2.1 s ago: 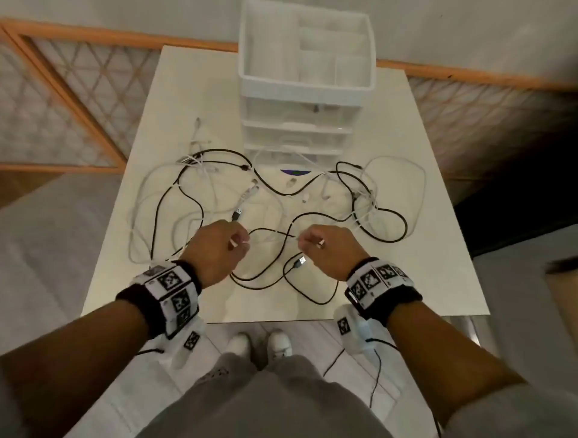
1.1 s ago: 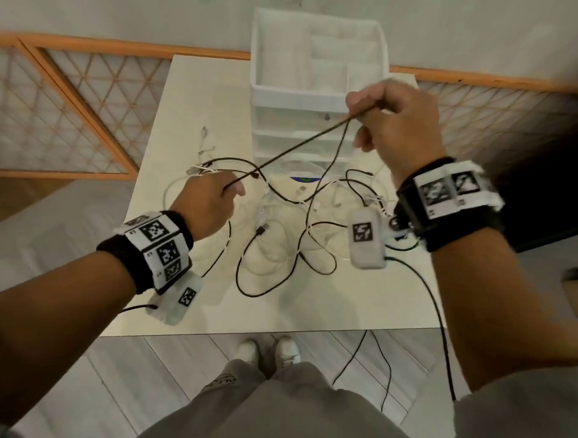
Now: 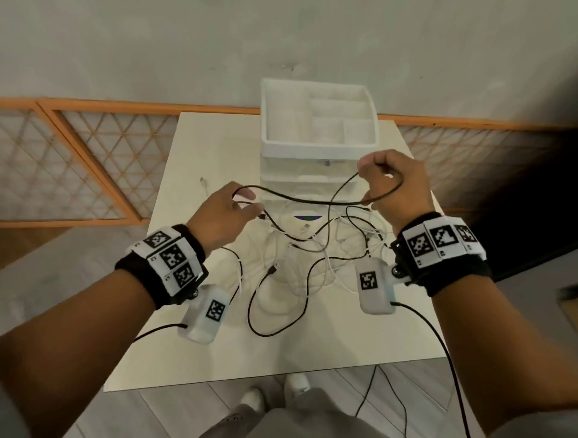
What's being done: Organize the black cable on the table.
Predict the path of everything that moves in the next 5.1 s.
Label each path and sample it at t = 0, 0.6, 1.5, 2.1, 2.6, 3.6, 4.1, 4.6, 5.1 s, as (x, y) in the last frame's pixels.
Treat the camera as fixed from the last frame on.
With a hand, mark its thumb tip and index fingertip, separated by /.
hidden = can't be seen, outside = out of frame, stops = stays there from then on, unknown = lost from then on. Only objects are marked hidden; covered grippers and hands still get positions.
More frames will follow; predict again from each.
black cable: (316, 201) (345, 200) (307, 231) (303, 189) (328, 146) (393, 127) (384, 132) (362, 177) (349, 181)
left hand: (261, 202)/(257, 199) (268, 190)/(280, 199) (255, 236)/(259, 243) (272, 201)/(283, 215) (247, 109)/(253, 131) (352, 156)/(356, 173) (272, 196)/(281, 207) (310, 166)/(317, 181) (286, 200)/(281, 219)
right hand: (362, 162)/(358, 164) (409, 188)/(415, 145) (286, 323)/(276, 302) (324, 189)/(323, 193) (380, 213)/(383, 230) (474, 21)/(452, 48) (489, 82)/(481, 83) (401, 171)/(404, 131) (409, 148)/(414, 150)

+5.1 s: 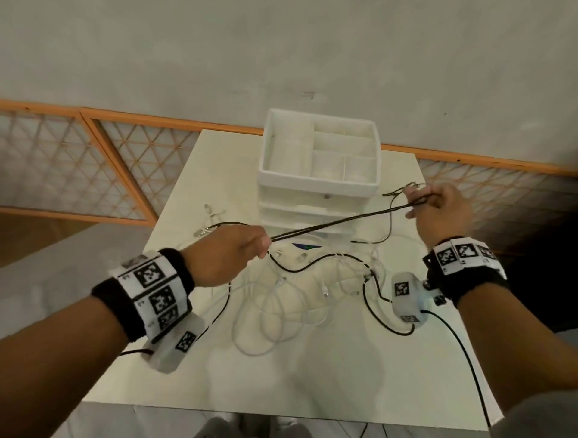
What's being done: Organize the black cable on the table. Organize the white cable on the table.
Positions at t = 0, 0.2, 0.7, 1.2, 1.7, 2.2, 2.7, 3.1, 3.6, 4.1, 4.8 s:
black cable: (339, 221) (319, 230) (313, 235) (300, 221) (305, 215) (280, 192) (309, 194) (302, 224) (301, 224) (290, 222) (328, 193)
white cable: (271, 316) (271, 316) (281, 302) (322, 180) (317, 186) (317, 193) (384, 79) (376, 194) (357, 122) (358, 146) (313, 218)
left hand: (266, 235)/(258, 255) (238, 255)/(231, 268) (263, 245)/(271, 261) (262, 228)/(268, 247) (271, 226)/(278, 248) (233, 154)/(217, 180) (297, 154)/(315, 164) (261, 238)/(261, 250) (256, 223)/(259, 240) (242, 220)/(245, 239) (304, 172)/(302, 202)
right hand: (410, 192)/(416, 195) (371, 245)/(385, 211) (299, 291)/(296, 293) (356, 172)/(355, 173) (355, 164)/(356, 165) (362, 255)/(365, 273) (347, 103)/(334, 87) (480, 132)/(474, 101) (472, 125)/(467, 119) (466, 95)/(468, 78) (315, 212)/(321, 157)

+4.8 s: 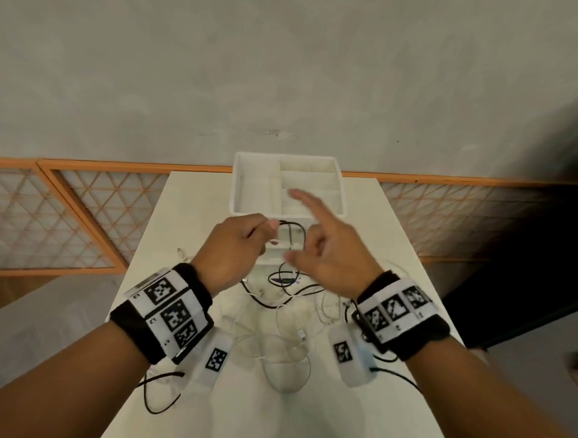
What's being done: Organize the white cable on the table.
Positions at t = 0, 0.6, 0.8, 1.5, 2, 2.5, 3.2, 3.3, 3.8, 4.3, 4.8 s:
black cable: (298, 233) (309, 231) (296, 269) (285, 276) (296, 264) (297, 265) (275, 260) (287, 258) (268, 253) (308, 219) (278, 257)
white cable: (287, 257) (318, 230) (301, 276) (286, 290) (281, 307) (303, 230) (286, 234) (278, 222) (287, 185) (264, 156) (341, 194)
left hand: (274, 216)/(275, 244) (243, 268)/(243, 288) (241, 276)/(245, 293) (219, 313)/(213, 330) (261, 274)/(263, 290) (251, 267)/(257, 284) (243, 255)/(239, 269) (257, 245)/(267, 262) (204, 244)/(211, 260) (285, 209)/(294, 224) (228, 280)/(227, 287)
right hand: (288, 253)/(288, 200) (369, 199)/(372, 196) (354, 266)/(346, 237) (299, 365)/(289, 344) (298, 306)/(290, 307) (347, 197)/(343, 191) (319, 278)/(314, 290) (296, 232)/(288, 243) (376, 171)/(371, 163) (308, 126)/(294, 119) (380, 154)/(401, 122)

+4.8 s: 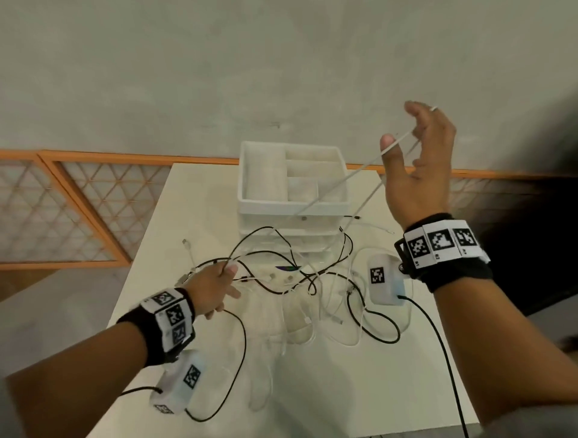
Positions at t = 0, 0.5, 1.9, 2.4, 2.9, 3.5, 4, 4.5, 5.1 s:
black cable: (284, 242) (279, 228) (316, 255) (318, 208) (290, 264) (284, 256) (293, 253) (295, 236) (299, 237)
white cable: (348, 178) (310, 175) (322, 226) (331, 205) (293, 268) (266, 306) (308, 221) (308, 208) (315, 183)
left hand: (237, 263)/(236, 271) (216, 193)/(211, 220) (326, 194)/(285, 226) (250, 246)/(230, 272) (285, 275)/(255, 289) (240, 271)/(245, 284) (229, 252)/(225, 270) (242, 217)/(248, 229) (251, 235)/(257, 252)
right hand: (387, 138)/(407, 107) (410, 158)/(406, 182) (299, 222)/(300, 209) (403, 173)/(402, 162) (307, 261)/(303, 260) (271, 297)/(268, 305) (399, 175)/(396, 184) (370, 187)/(370, 193) (372, 136)/(369, 177)

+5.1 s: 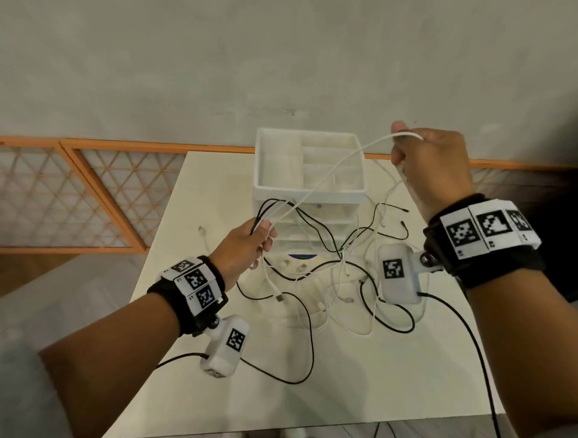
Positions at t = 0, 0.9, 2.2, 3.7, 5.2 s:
black cable: (316, 224) (326, 224) (334, 218) (338, 203) (310, 241)
white cable: (334, 169) (366, 154) (334, 227) (315, 238) (310, 243)
left hand: (268, 221)/(273, 239) (281, 227)/(257, 251) (278, 249)/(251, 270) (244, 258)/(245, 281) (264, 242)/(226, 265)
right hand: (396, 120)/(392, 162) (467, 72)/(453, 76) (387, 190)/(393, 196) (431, 142)/(416, 154) (361, 239)/(362, 241)

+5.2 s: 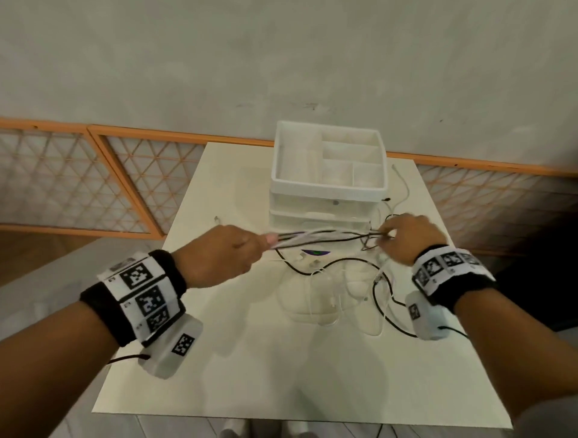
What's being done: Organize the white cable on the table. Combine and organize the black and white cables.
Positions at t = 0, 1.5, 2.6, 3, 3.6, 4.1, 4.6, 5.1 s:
black cable: (325, 237) (318, 235) (320, 233) (314, 235) (329, 221) (367, 191) (337, 229) (321, 204)
white cable: (325, 239) (318, 246) (353, 210) (352, 221) (342, 228) (367, 197) (337, 245) (323, 218)
left hand: (279, 234)/(241, 255) (267, 236)/(270, 249) (266, 194)/(261, 218) (262, 197)/(260, 219) (287, 188)/(288, 205) (318, 189)/(312, 232) (289, 227)/(271, 250) (301, 207)/(299, 222)
right hand: (378, 239)/(379, 241) (308, 279)/(301, 278) (443, 172)/(435, 187) (428, 151)/(431, 156) (397, 214)/(397, 178) (422, 195)/(415, 187) (320, 297)/(330, 287) (335, 219)/(331, 226)

